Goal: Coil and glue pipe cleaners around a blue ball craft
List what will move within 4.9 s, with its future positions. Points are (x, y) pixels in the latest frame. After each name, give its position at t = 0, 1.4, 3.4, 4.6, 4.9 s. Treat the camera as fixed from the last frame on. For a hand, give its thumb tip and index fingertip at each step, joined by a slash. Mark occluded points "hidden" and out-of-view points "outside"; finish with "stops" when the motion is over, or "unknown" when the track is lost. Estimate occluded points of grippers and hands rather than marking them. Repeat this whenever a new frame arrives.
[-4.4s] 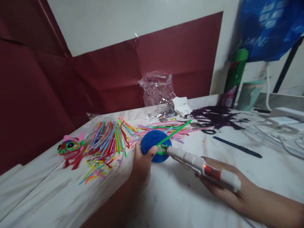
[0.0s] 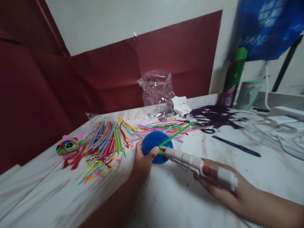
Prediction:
green pipe cleaner: (168, 140) (168, 140) (163, 136) (162, 142) (160, 149)
white hot glue gun: hidden (204, 167) hidden (182, 182) (182, 182)

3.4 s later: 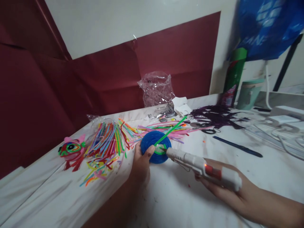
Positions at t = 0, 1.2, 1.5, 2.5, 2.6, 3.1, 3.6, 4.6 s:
green pipe cleaner: (164, 137) (163, 143) (161, 150) (164, 151) (164, 152) (166, 154) stops
left hand: (153, 144)/(147, 139) (153, 147)/(144, 137) (153, 147)/(143, 136) (156, 148)/(144, 139) (157, 149)/(145, 139) (160, 152)/(146, 141) stops

